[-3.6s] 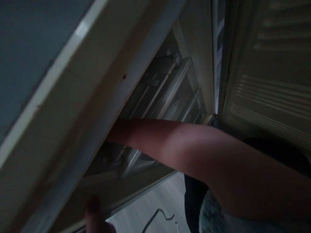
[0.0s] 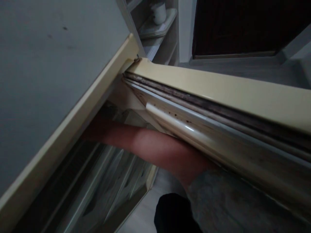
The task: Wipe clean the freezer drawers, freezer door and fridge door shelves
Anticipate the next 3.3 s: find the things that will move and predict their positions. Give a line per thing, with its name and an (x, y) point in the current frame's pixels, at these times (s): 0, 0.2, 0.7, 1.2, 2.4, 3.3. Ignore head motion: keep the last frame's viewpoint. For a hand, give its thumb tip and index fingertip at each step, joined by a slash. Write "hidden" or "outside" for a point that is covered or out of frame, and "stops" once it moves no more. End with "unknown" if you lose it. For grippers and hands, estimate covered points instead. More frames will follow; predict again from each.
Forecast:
white cleaning cloth: hidden hidden hidden (143, 143) outside (261, 227)
white freezer drawer with clear front: (95, 181) (95, 181) (95, 181) (95, 181) (95, 181) (88, 223)

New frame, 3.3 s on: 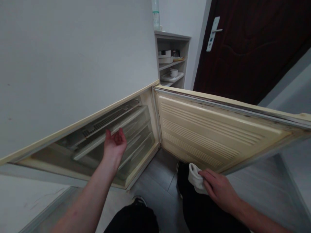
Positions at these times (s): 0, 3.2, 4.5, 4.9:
white cleaning cloth: (196, 179) hidden (136, 172) (117, 130)
white freezer drawer with clear front: (113, 135) (130, 157) (130, 157) (127, 158)
left hand: (107, 131)/(114, 132) (144, 163)/(164, 172) stops

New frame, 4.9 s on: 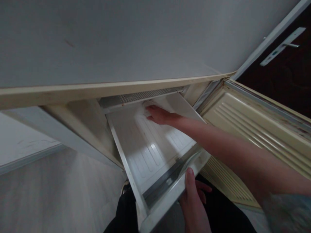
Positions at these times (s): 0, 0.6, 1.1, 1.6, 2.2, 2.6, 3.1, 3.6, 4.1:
white cleaning cloth: (147, 109) (172, 143) (158, 117) (169, 116) (183, 147) (160, 104) (192, 140) (167, 99) (193, 139)
left hand: (186, 167)/(206, 190) (187, 167)/(208, 191) (186, 166)/(208, 192) (186, 166)/(206, 190) (187, 166)/(207, 190) (186, 167)/(206, 190) (187, 165)/(205, 184) (186, 166)/(201, 185) (185, 165)/(198, 176)
right hand: (149, 117)/(146, 110) (174, 145)/(170, 147) (159, 122)/(155, 118) (173, 122)/(169, 121) (187, 143)/(181, 146) (167, 107)/(163, 106) (192, 137)/(190, 137) (171, 101)/(168, 98) (197, 140)/(197, 139)

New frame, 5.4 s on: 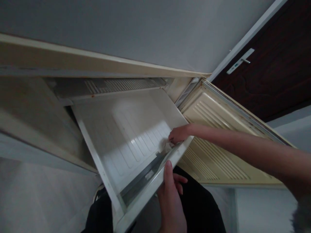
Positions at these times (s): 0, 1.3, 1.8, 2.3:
white cleaning cloth: (168, 145) (168, 142) (114, 190) (191, 142)
white freezer drawer with clear front: (132, 144) (131, 142) (139, 135) (151, 124)
left hand: (167, 160)/(178, 171) (174, 165)/(176, 167) unknown
right hand: (172, 144)/(173, 146) (182, 140)/(179, 143) (125, 196)/(133, 193) (221, 132)/(209, 130)

